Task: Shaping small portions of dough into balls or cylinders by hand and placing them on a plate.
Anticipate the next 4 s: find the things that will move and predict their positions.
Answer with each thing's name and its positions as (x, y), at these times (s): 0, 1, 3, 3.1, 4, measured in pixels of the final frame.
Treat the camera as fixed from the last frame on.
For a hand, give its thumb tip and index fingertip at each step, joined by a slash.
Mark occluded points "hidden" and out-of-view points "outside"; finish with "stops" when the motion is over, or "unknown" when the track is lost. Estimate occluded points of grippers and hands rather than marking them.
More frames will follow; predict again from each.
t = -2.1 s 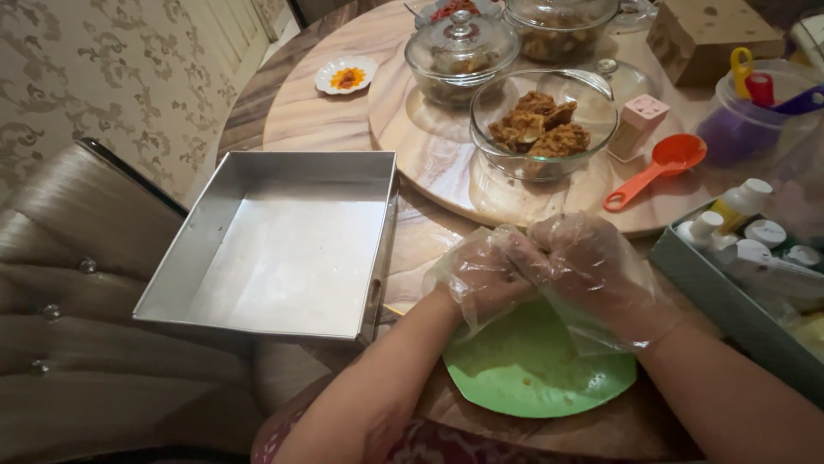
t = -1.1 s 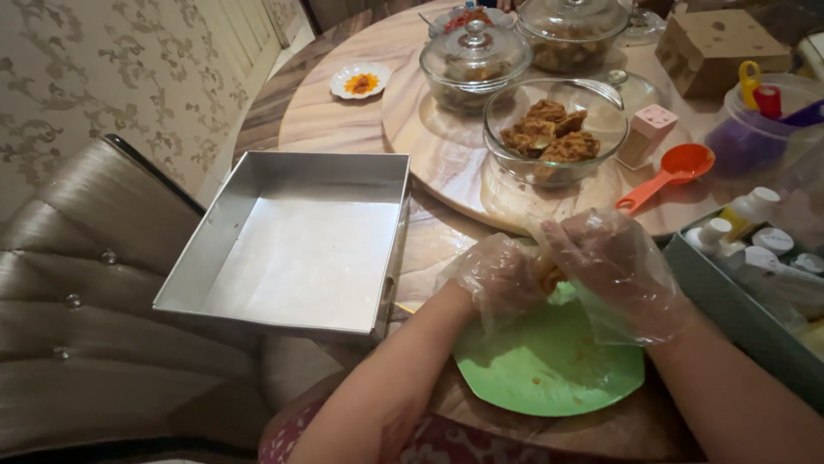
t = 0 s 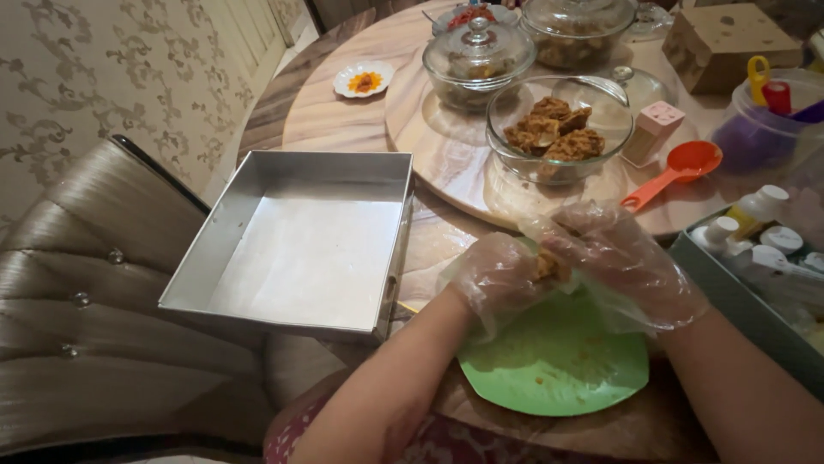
golden-brown dough lump: (547, 267) (554, 241) (553, 243) (551, 243) (625, 249)
left hand: (560, 271)/(540, 265) (589, 221)/(582, 216) (538, 225)/(531, 180) (552, 232)/(542, 192) (548, 243)/(565, 224)
right hand: (554, 246)/(546, 232) (566, 217)/(555, 217) (553, 251)/(539, 219) (552, 246)/(538, 236) (638, 223)/(654, 206)

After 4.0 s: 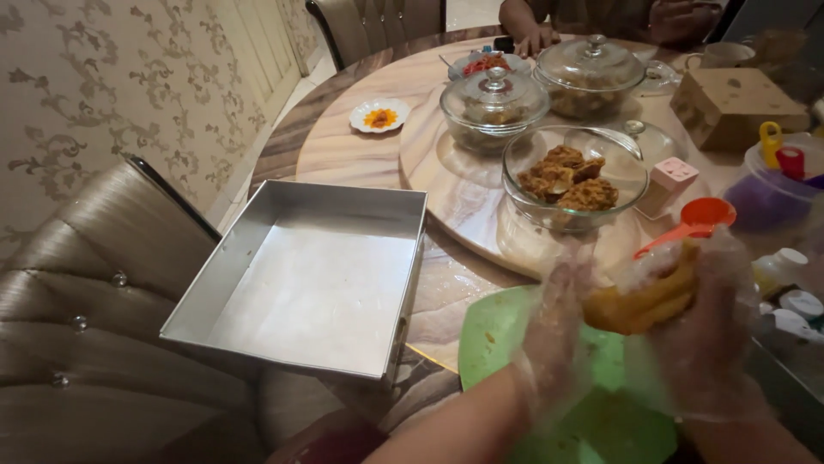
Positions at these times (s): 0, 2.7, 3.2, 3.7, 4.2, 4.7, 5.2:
golden-brown dough lump: (641, 300) (596, 306) (581, 313) (592, 309) (635, 268) (638, 263) (648, 275)
left hand: (560, 287)/(577, 269) (593, 284)/(608, 239) (563, 270)/(573, 229) (556, 313)/(549, 255) (498, 235)/(555, 212) (481, 230)/(542, 201) (479, 231)/(554, 198)
right hand: (654, 273)/(672, 259) (591, 289)/(604, 237) (549, 299)/(561, 284) (600, 269)/(594, 298) (695, 225)/(662, 232) (691, 212)/(654, 239) (689, 240)/(627, 232)

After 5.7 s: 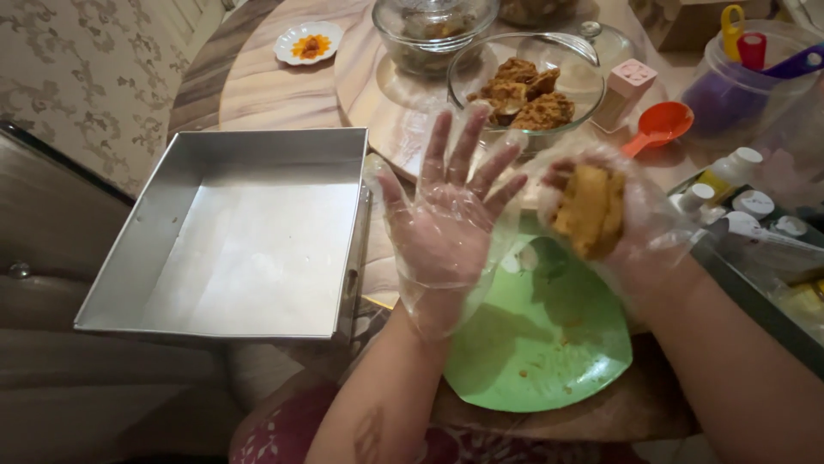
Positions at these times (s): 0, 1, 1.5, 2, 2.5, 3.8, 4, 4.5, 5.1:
golden-brown dough lump: (591, 210) hidden hidden (497, 315) stops
left hand: (378, 168)/(451, 112) (340, 184)/(385, 126) (351, 192)/(382, 139) (402, 201)/(411, 131) (461, 209)/(476, 121) (386, 178)/(429, 119) (391, 177)/(432, 120) (369, 181)/(418, 119) (374, 169)/(437, 109)
right hand: (587, 147)/(568, 162) (454, 295)/(456, 256) (437, 334)/(437, 294) (525, 269)/(525, 253) (516, 296)/(512, 293) (525, 208)/(522, 192) (523, 212)/(519, 204) (502, 234)/(498, 233) (496, 236)/(492, 242)

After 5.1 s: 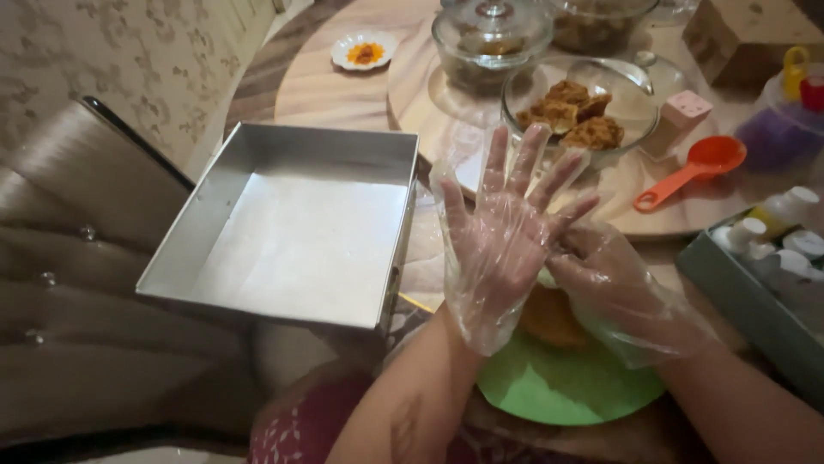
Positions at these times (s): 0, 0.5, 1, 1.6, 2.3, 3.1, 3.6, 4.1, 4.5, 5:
golden-brown dough lump: (554, 317) (563, 325) (570, 330) (557, 286) (557, 277) (551, 271) (547, 290) (563, 310) (575, 325) (588, 341)
green plastic plate: (568, 333) (558, 336) (559, 336) (557, 329) (562, 325) (562, 325) (575, 333) (589, 354) stops
left hand: (442, 175)/(504, 126) (636, 317)/(614, 287) (597, 344)/(565, 281) (566, 328)/(546, 291) (571, 268)/(563, 271) (593, 289)/(591, 258) (583, 303)/(572, 296) (575, 349)/(569, 338) (597, 353)/(573, 341) (596, 343)/(578, 331)
right hand: (544, 252)/(539, 257) (621, 199)/(617, 224) (616, 202)/(622, 226) (619, 199)/(612, 217) (589, 210)/(589, 223) (585, 204)/(580, 211) (589, 203)/(584, 212) stops

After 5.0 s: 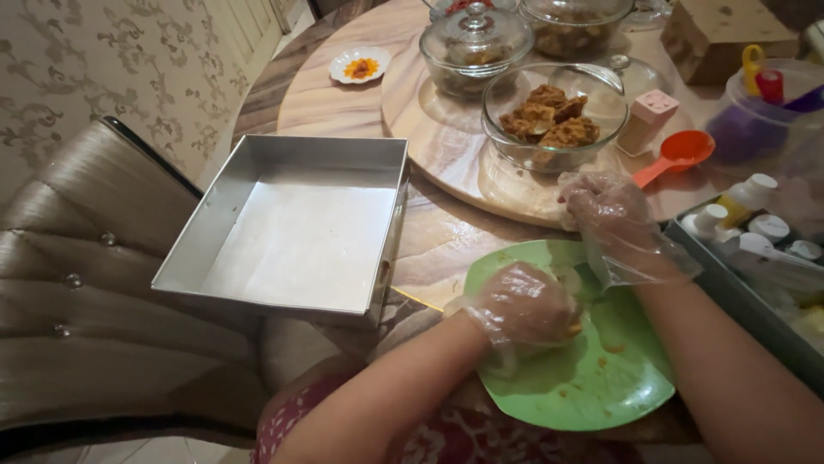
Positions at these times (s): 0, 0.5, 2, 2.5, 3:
golden-brown dough lump: (566, 325) (504, 288) stops
green plastic plate: (568, 335) (523, 305) stops
left hand: (572, 325)/(556, 315) (549, 310)/(557, 248) (506, 260)/(515, 214) (541, 261)/(561, 192) (546, 274)/(562, 242)
right hand: (565, 190)/(562, 201) (589, 212)/(550, 181) (602, 276)/(566, 265) (644, 308)/(593, 275) (668, 266)/(597, 260)

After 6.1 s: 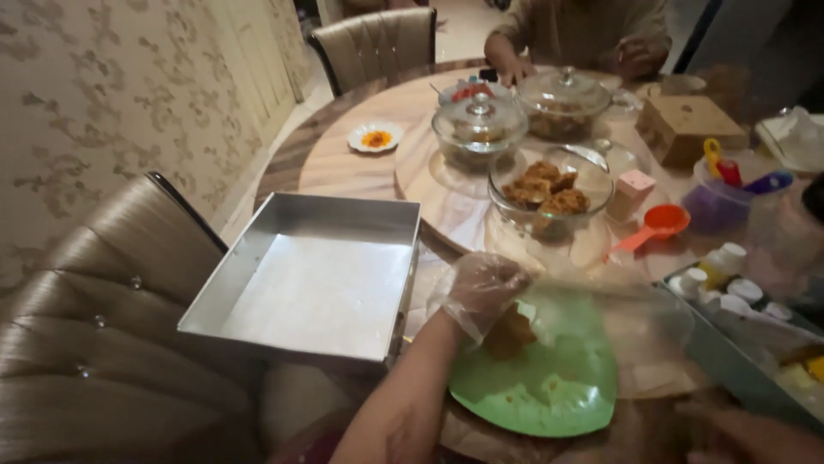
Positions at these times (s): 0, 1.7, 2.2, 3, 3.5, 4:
left hand: (528, 276)/(521, 286) (534, 297)/(531, 287) (486, 241)/(484, 224) (590, 326)/(589, 317) (595, 334)/(592, 319) (608, 368)/(626, 366)
right hand: (689, 452)/(675, 405) (607, 296)/(571, 282) (633, 231)/(590, 220) (645, 242)/(604, 208) (671, 224)/(617, 198) (685, 228)/(621, 183)

